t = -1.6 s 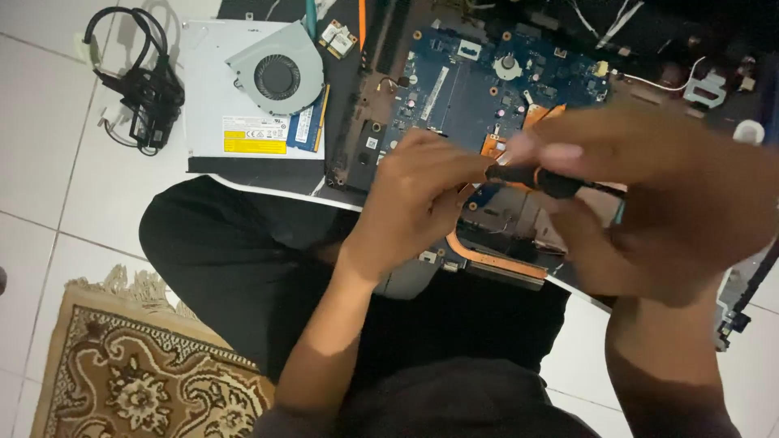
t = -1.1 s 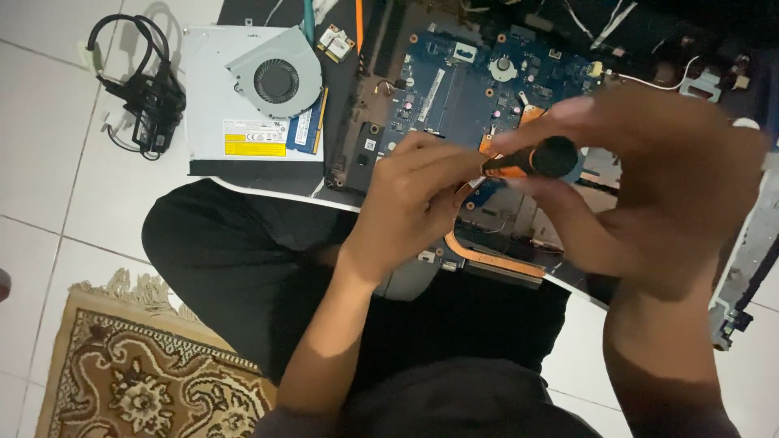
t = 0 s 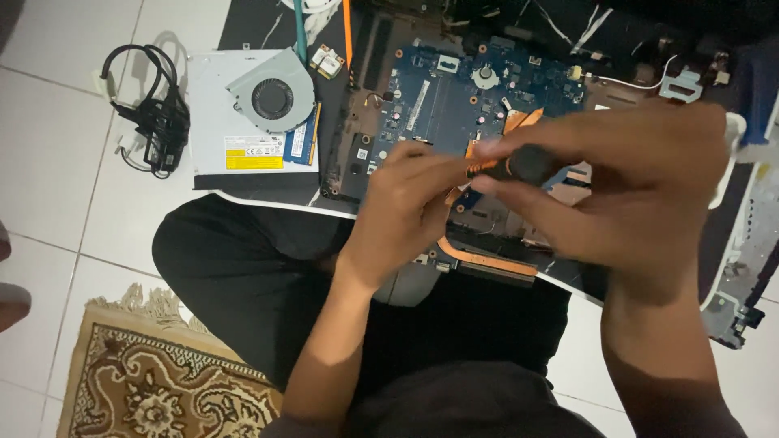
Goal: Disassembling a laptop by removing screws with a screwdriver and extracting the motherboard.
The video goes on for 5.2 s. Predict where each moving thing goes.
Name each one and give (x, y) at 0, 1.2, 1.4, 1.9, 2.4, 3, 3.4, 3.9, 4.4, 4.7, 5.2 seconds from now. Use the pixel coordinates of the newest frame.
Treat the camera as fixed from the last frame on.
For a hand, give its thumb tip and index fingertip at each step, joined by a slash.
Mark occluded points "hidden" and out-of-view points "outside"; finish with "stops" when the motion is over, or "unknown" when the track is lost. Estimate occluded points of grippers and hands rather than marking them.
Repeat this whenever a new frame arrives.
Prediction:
black and orange screwdriver: (509, 165) (501, 162) (554, 146) outside (766, 100) (760, 98) (748, 105) (761, 110) (745, 142) (716, 179) (696, 208)
small black screw: hidden hidden hidden hidden hidden hidden hidden hidden (618, 182) (587, 215) (577, 229)
left hand: (447, 179)/(482, 167) (463, 183)/(480, 164) (456, 183)/(480, 172) (477, 176)/(491, 163) (494, 172)/(500, 162) (498, 171)/(507, 164) (573, 182)/(580, 155) (611, 170)/(619, 133) (607, 191)/(613, 176) (579, 220)/(581, 210) (566, 231)/(565, 220)
right hand: (473, 175)/(492, 149) (473, 189)/(490, 147) (517, 173)/(539, 138) outside outside outside outside outside outside outside (755, 199)/(707, 181)

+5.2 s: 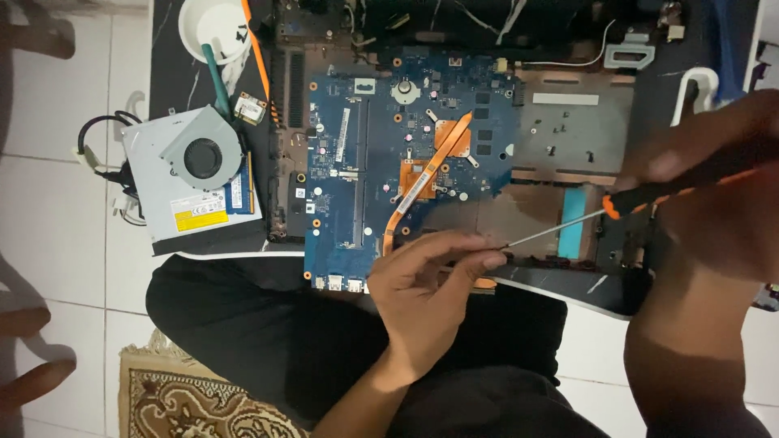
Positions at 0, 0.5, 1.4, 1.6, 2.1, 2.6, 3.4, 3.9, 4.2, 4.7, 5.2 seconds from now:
black and orange screwdriver: (645, 197) (646, 208) (635, 163) (617, 159) (574, 176) (562, 185) (547, 188) (524, 179) (519, 181) (514, 172) (519, 181)
small black screw: (503, 248) (502, 242) (505, 179) hidden hidden hidden hidden hidden hidden hidden hidden
left hand: (492, 251)/(488, 241) (494, 254)/(485, 238) (497, 195)/(503, 166) (486, 178)/(491, 152) (471, 172)/(475, 143) (471, 171)/(476, 143) (467, 181)/(477, 151) (474, 175)/(496, 163) (483, 182)/(493, 169) (481, 184)/(492, 161) (472, 179)/(489, 171)
right hand: (705, 181)/(654, 165) (735, 193)/(666, 182) (711, 158)/(626, 152) (675, 186)/(684, 146) (573, 211)/(583, 168) (565, 213)/(567, 181) (518, 216)/(554, 175) (497, 211)/(505, 142) (462, 221)/(519, 161) (455, 216)/(505, 154) (474, 218)/(528, 159)

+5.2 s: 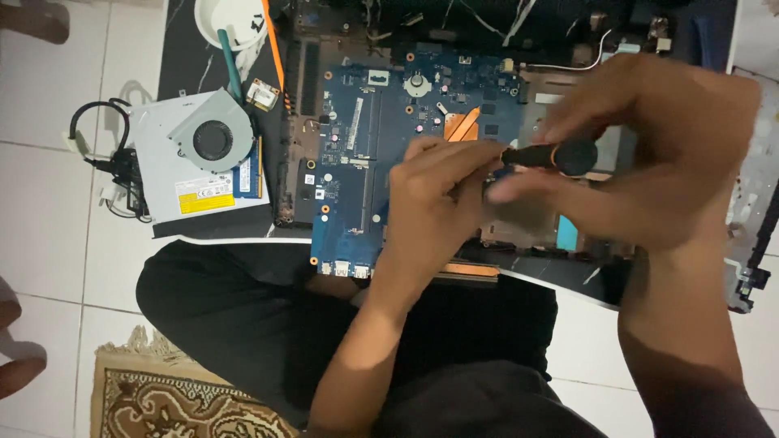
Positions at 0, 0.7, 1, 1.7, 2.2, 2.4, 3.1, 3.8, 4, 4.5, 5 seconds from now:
black and orange screwdriver: (539, 156) (552, 148) (542, 150) (545, 139) (544, 144) (546, 144) (559, 127) (625, 121) (617, 124) (608, 118) (598, 205)
left hand: (488, 162)/(505, 153) (480, 161)/(511, 148) (479, 160)/(506, 148) (487, 157)/(504, 144) (486, 156)/(505, 145) (485, 155)/(510, 145) (483, 157)/(506, 140) (468, 169)/(495, 142) (465, 168)/(490, 143) (473, 171)/(483, 152) (526, 226)/(532, 213)
right hand: (495, 192)/(549, 135) (534, 180)/(594, 93) (562, 167)/(569, 107) (524, 172)/(535, 117) (556, 167)/(557, 108) (525, 165)/(565, 97) (583, 131)/(604, 86) (602, 140)/(642, 157) (587, 151)/(629, 157) (583, 139)/(622, 149) (561, 209)/(543, 220)

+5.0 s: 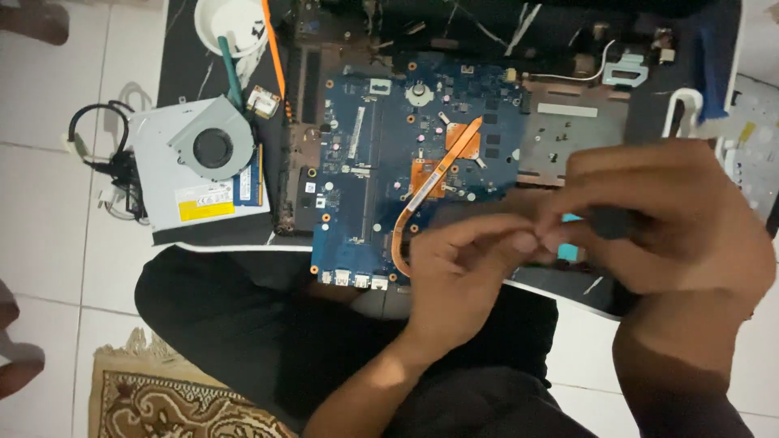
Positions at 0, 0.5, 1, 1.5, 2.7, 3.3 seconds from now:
black and orange screwdriver: (602, 221) (614, 240) (727, 181) (670, 256) (624, 254) (623, 239)
small black screw: hidden hidden hidden (462, 229) (454, 219) (449, 213)
left hand: (530, 240)/(536, 226) (535, 263)/(544, 247) (482, 247)/(488, 233) (422, 225)/(427, 216) (434, 226)/(439, 216) (430, 223)/(433, 210)
right hand: (565, 224)/(548, 235) (541, 235)/(551, 250) (698, 176)/(695, 177) (658, 253)/(655, 252) (703, 286)/(668, 239) (700, 265)/(674, 233)

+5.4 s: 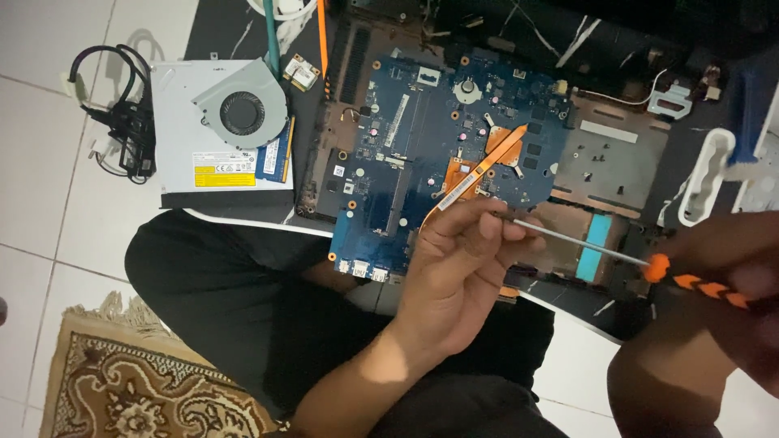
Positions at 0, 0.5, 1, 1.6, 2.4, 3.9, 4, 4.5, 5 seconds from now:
black and orange screwdriver: (682, 279) (694, 269) (665, 199) (633, 125) (607, 100) (590, 89) (587, 84) (589, 87) (587, 80)
small black screw: (505, 218) (527, 226) hidden hidden hidden hidden hidden hidden hidden
left hand: (488, 228)/(501, 209) (510, 233)/(517, 215) (527, 178)/(530, 168) (501, 118)/(504, 125) (500, 113)/(503, 120) (532, 112)/(544, 108) (530, 110)/(538, 114) (503, 104)/(539, 108) (513, 107)/(528, 118)
right hand: (715, 254)/(664, 237) (759, 270)/(731, 241) (736, 239)/(713, 218) (643, 118)/(611, 118) (595, 102)/(579, 102) (505, 121)/(560, 81) (503, 122)/(555, 65) (546, 105)/(591, 45) (564, 108)/(607, 44)

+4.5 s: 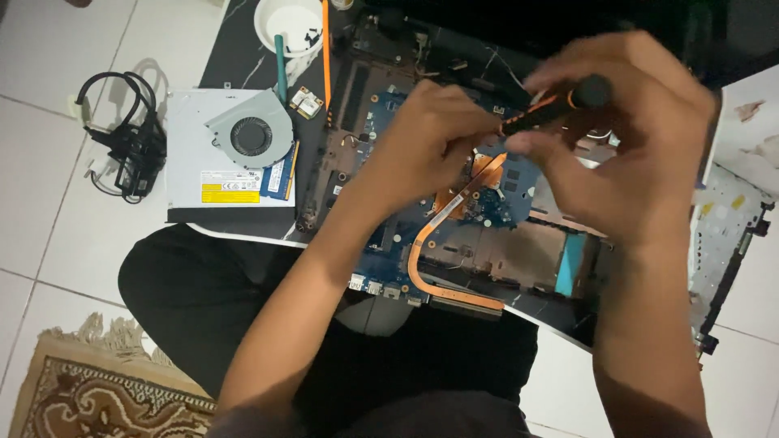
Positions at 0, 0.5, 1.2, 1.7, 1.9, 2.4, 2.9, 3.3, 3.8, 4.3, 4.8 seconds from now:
black and orange screwdriver: (536, 114) (535, 109) (549, 120) (554, 128) (545, 121) (537, 114) (536, 109) (549, 115) (538, 112) (539, 107) (542, 116)
left hand: (473, 130)/(503, 134) (482, 133)/(494, 143) (473, 137)/(499, 142) (482, 139)/(497, 145) (474, 136)/(496, 143) (469, 138)/(492, 142) (470, 135)/(492, 140) (468, 137)/(491, 145) (475, 132)/(492, 143) (485, 132)/(493, 139) (479, 132)/(499, 137)
right hand: (503, 128)/(535, 82) (519, 131)/(548, 81) (510, 120)/(565, 78) (510, 118)/(548, 112) (526, 126)/(541, 91) (542, 124)/(564, 96) (557, 114)/(584, 66) (547, 112)/(575, 77) (534, 118)/(548, 100) (549, 120)/(572, 76) (546, 116)/(576, 79)

